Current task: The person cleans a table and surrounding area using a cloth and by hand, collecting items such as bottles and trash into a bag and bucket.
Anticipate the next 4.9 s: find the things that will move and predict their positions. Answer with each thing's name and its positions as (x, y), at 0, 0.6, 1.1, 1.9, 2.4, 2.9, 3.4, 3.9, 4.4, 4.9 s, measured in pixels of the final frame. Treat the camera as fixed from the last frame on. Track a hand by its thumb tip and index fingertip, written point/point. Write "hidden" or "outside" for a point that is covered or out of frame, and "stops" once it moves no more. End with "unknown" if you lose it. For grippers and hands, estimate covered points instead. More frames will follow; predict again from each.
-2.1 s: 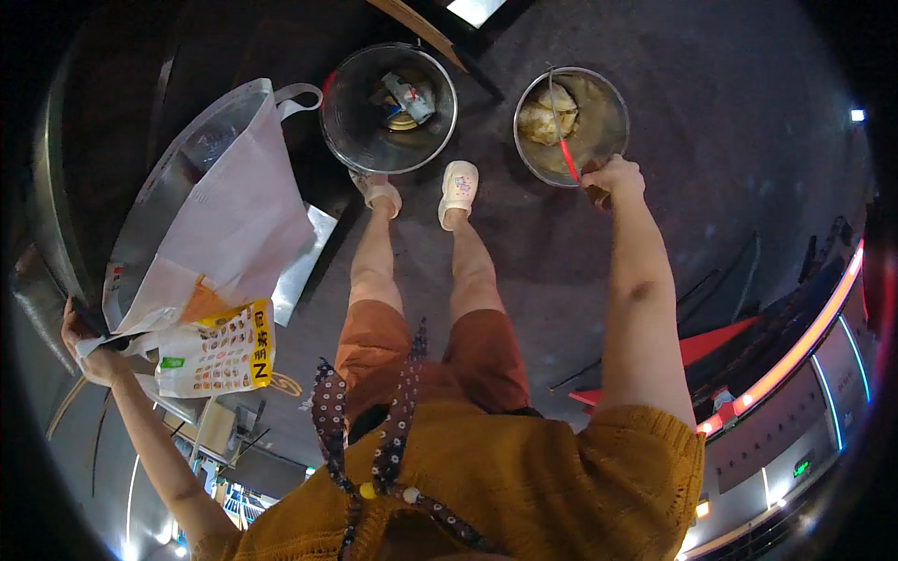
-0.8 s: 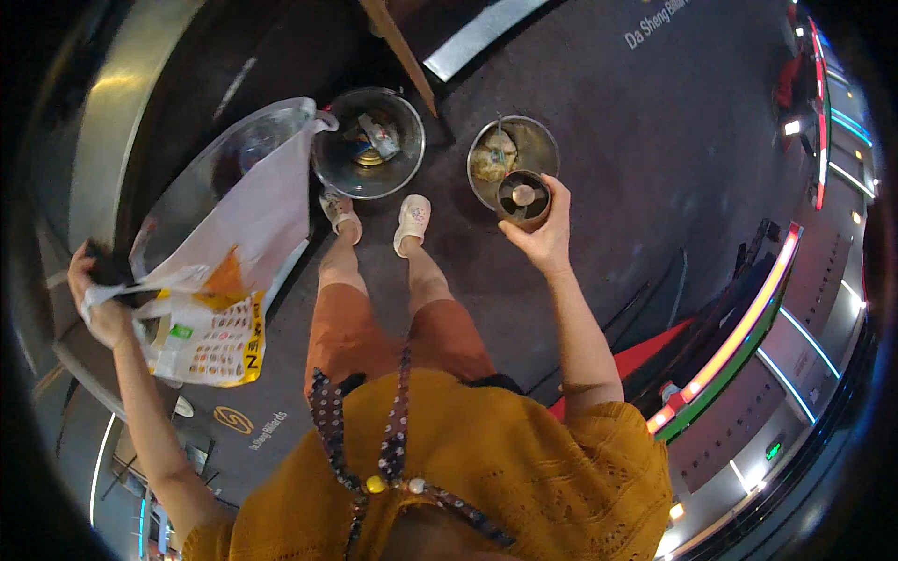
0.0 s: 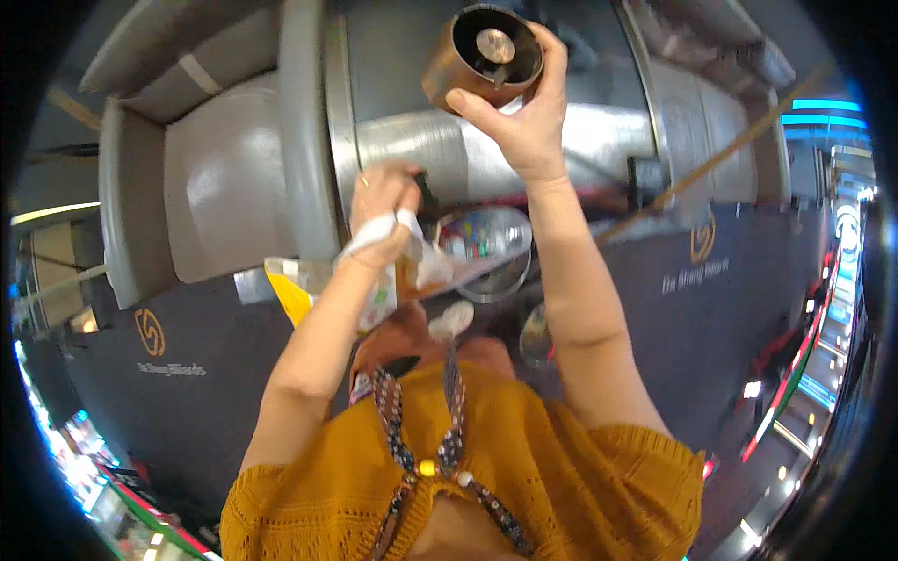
large white insulated tote bag: (456, 255) (431, 276) (413, 337) (452, 306) (451, 304) (449, 303) (435, 293) (431, 270) hidden hidden
small yellow and white bag: (316, 292) (347, 304) (341, 347) (398, 275) (404, 266) (393, 275) (369, 289) (311, 294) (301, 290) (297, 290)
copper metal ashtray: (484, 59) (538, 338) (510, 327) (452, 279) (465, 273) (460, 275) (416, 318) (366, 321) (362, 300) (357, 311)
left hand: (412, 192)/(410, 190) (300, 322)/(310, 329) (374, 367)/(371, 357) (458, 298)/(445, 264) (468, 291)/(458, 258) (464, 292)/(452, 261) (416, 325)/(402, 307) (372, 355)/(347, 302) (365, 331)/(348, 293) (356, 330)/(346, 312)
right hand: (458, 99)/(519, 34) (526, 351)/(555, 330) (500, 336)/(529, 314) (468, 291)/(470, 271) (488, 266)/(486, 263) (509, 277)/(517, 259) (513, 289)/(529, 266) (640, 51)/(653, 21) outside outside

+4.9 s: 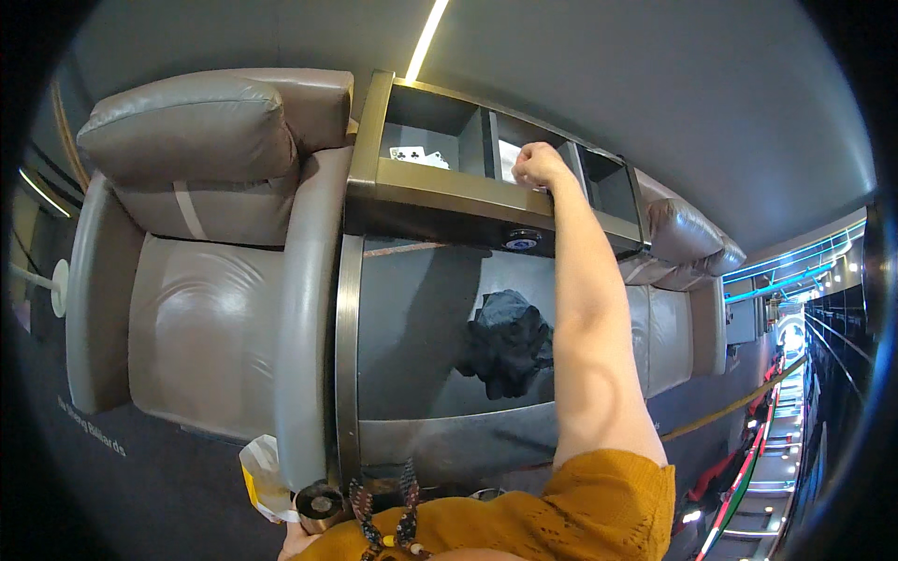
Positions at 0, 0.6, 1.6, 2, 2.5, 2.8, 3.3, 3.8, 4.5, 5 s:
large white insulated tote bag: hidden hidden (497, 539) (506, 534) (470, 548) (475, 548) (488, 539) (496, 548) (490, 551) (481, 554)
small yellow and white bag: (265, 477) (283, 496) (424, 555) (456, 524) (433, 521) (437, 520) (437, 529) (446, 532) (452, 529) (435, 542)
copper metal ashtray: (321, 506) (341, 499) outside outside outside outside outside outside (438, 559) outside
white paper tissue: (512, 161) (596, 214) hidden hidden (443, 533) (448, 538) (465, 546) (483, 544) (468, 547) (487, 545)
left hand: (325, 528)/(308, 500) (346, 532)/(318, 487) outside/(483, 537) outside/(466, 535) outside/(421, 540) outside/(411, 540) outside/(418, 545) outside/(439, 542) outside/(451, 536) outside/(464, 534)
right hand: (518, 172)/(523, 169) (637, 217)/(639, 210) (488, 548)/(486, 539) (479, 550)/(482, 540) (433, 556)/(438, 548) outside/(448, 554) outside/(468, 560) outside/(484, 554) (495, 555)/(519, 540) (503, 552)/(501, 548)

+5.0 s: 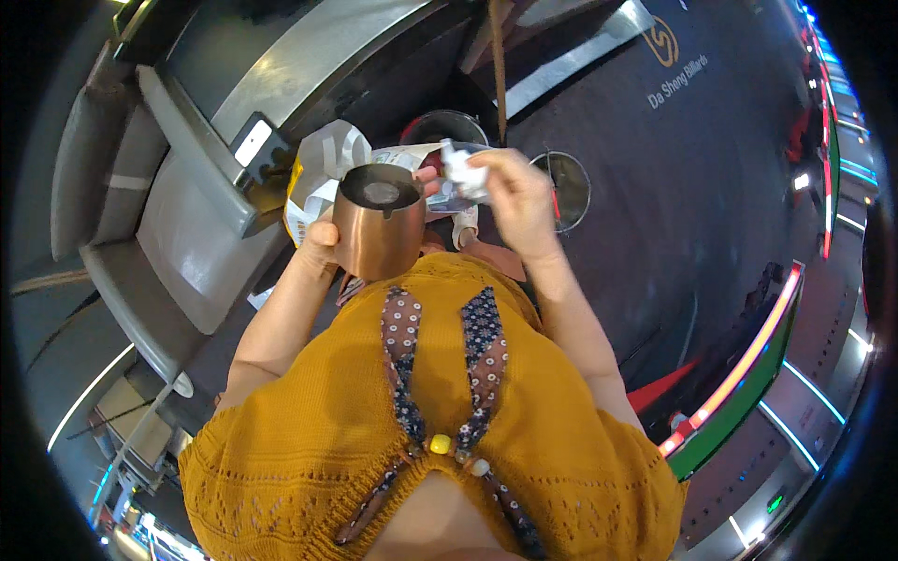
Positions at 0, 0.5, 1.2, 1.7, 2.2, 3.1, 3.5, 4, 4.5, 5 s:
large white insulated tote bag: (428, 171) (381, 168) (385, 176) (372, 185) (379, 158) (307, 180) (252, 139) (248, 172) (283, 152) (279, 152)
small yellow and white bag: (323, 175) (308, 192) (317, 203) (310, 258) (314, 246) (194, 236) (153, 223) (161, 244) (185, 226) (186, 219)
copper metal ashtray: (379, 220) (408, 223) (422, 231) (263, 211) (160, 204) (192, 309) (165, 253) (156, 168) (214, 82) (176, 26)
white paper tissue: (464, 171) (426, 216) (435, 221) (529, 89) (593, 213) hidden hidden hidden hidden hidden
dark cleaning cloth: outside outside outside outside outside outside outside (250, 102) outside outside
left hand: (334, 226)/(412, 167) (401, 272)/(416, 176) (438, 273)/(420, 189) (275, 255)/(263, 189) (147, 249)/(149, 201) (196, 315)/(170, 289) (147, 274)/(149, 241) (158, 179)/(151, 177) (251, 81)/(185, 97) (233, 93)/(218, 88)
right hand: (494, 172)/(480, 162) (448, 212)/(434, 208) (450, 220)/(438, 201) (537, 93)/(526, 68) (597, 214)/(600, 212) outside outside (281, 134)/(251, 127) (332, 31)/outside (207, 47)/outside

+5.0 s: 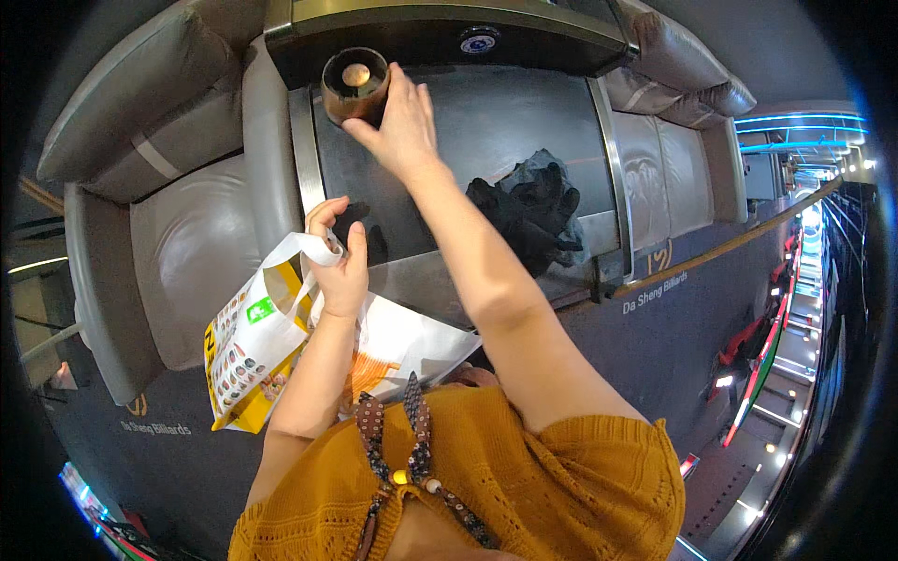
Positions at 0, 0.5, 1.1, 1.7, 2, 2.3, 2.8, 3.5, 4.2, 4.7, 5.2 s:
large white insulated tote bag: (397, 346) (423, 385) (474, 467) (457, 479) (421, 452) (389, 394) (392, 382) (402, 377) (401, 375) (399, 381) (364, 411)
small yellow and white bag: (257, 344) (289, 408) (408, 502) (406, 498) (364, 459) (352, 434) (345, 396) (364, 403) (365, 399) (352, 394) (319, 423)
copper metal ashtray: (356, 87) (387, 129) hidden hidden hidden hidden hidden hidden hidden hidden hidden
steel bucket with red handle: (462, 320) (462, 320) (462, 320) (462, 320) (462, 320) (462, 320) (462, 320) (462, 320) (462, 320) (448, 306) (432, 344)
dark cleaning cloth: (530, 210) (539, 157) (520, 379) (384, 486) (368, 464) (353, 429) (349, 393) (366, 398) (366, 397) (355, 388) (322, 417)
white and green AD drink bottle: (443, 301) (443, 301) (443, 301) (443, 301) (443, 301) (443, 301) (443, 296) (472, 346) (448, 373) (416, 366) hidden
left hand: (359, 225)/(345, 204) (277, 349)/(294, 353) (433, 518)/(437, 504) (464, 540)/(461, 541) (371, 482)/(376, 492) (378, 464)/(372, 457) (352, 447)/(360, 444) (374, 431)/(373, 421) (377, 426)/(376, 416) (355, 436)/(358, 430) (322, 463)/(325, 460)
right hand: (350, 124)/(397, 66) (515, 151)/(533, 132) (525, 362)/(518, 345) (394, 480)/(378, 471) (398, 429)/(383, 419) (448, 331)/(457, 322) (420, 315)/(429, 303) (477, 361)/(483, 348) (467, 384)/(469, 368) (466, 271)/(473, 252) (462, 331)/(464, 329)

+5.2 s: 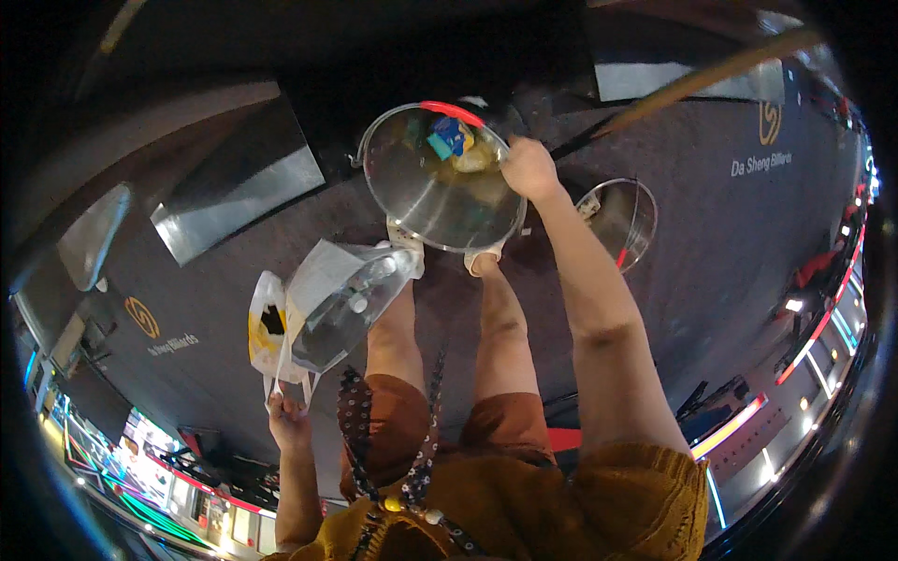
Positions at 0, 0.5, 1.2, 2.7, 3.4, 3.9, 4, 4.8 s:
large white insulated tote bag: (344, 302) (315, 288) (357, 303) (342, 303) (350, 306) (369, 322) (361, 316) (315, 287)
small yellow and white bag: (271, 330) (273, 355) (269, 329) (289, 353) (306, 352) (328, 372) (324, 370) (280, 382)
steel bucket with red handle: (443, 177) (632, 344) (661, 278) (611, 324) (487, 86) (469, 83) stops
left hand: (274, 395)/(280, 388) (257, 376)/(262, 379) (270, 396)/(277, 392) (309, 391)/(313, 391) (349, 411)/(347, 407) (383, 450)/(367, 447) (377, 452)/(363, 446) (268, 392)/(269, 399)
right hand: (506, 154)/(511, 152) (648, 417)/(652, 402) (663, 294)/(687, 278) (703, 358)/(706, 337) (559, 58)/(568, 45) (415, 143)/(413, 121) (421, 137)/(422, 116) (560, 258)/(559, 254)

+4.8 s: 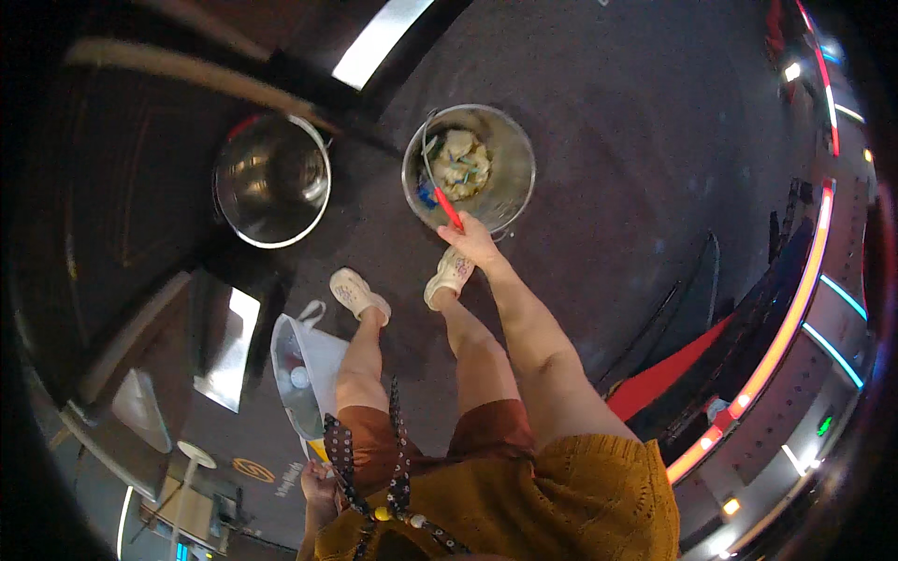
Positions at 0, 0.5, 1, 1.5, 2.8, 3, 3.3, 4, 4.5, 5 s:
large white insulated tote bag: (309, 372) (331, 302) (565, 19) outside outside hidden hidden hidden hidden hidden
small yellow and white bag: (317, 452) (281, 401) (529, 84) outside outside hidden hidden hidden hidden hidden
steel bucket with red handle and wet waste: (469, 171) (601, 246) (716, 277) (765, 127) hidden hidden hidden hidden hidden hidden
left hand: (312, 462)/(313, 466) (274, 387)/(280, 399) (478, 9)/(487, 16) outside outside unknown
right hand: (441, 233)/(448, 228) (621, 261)/(619, 268) (715, 288)/(711, 292) (773, 158)/(775, 161) outside unknown

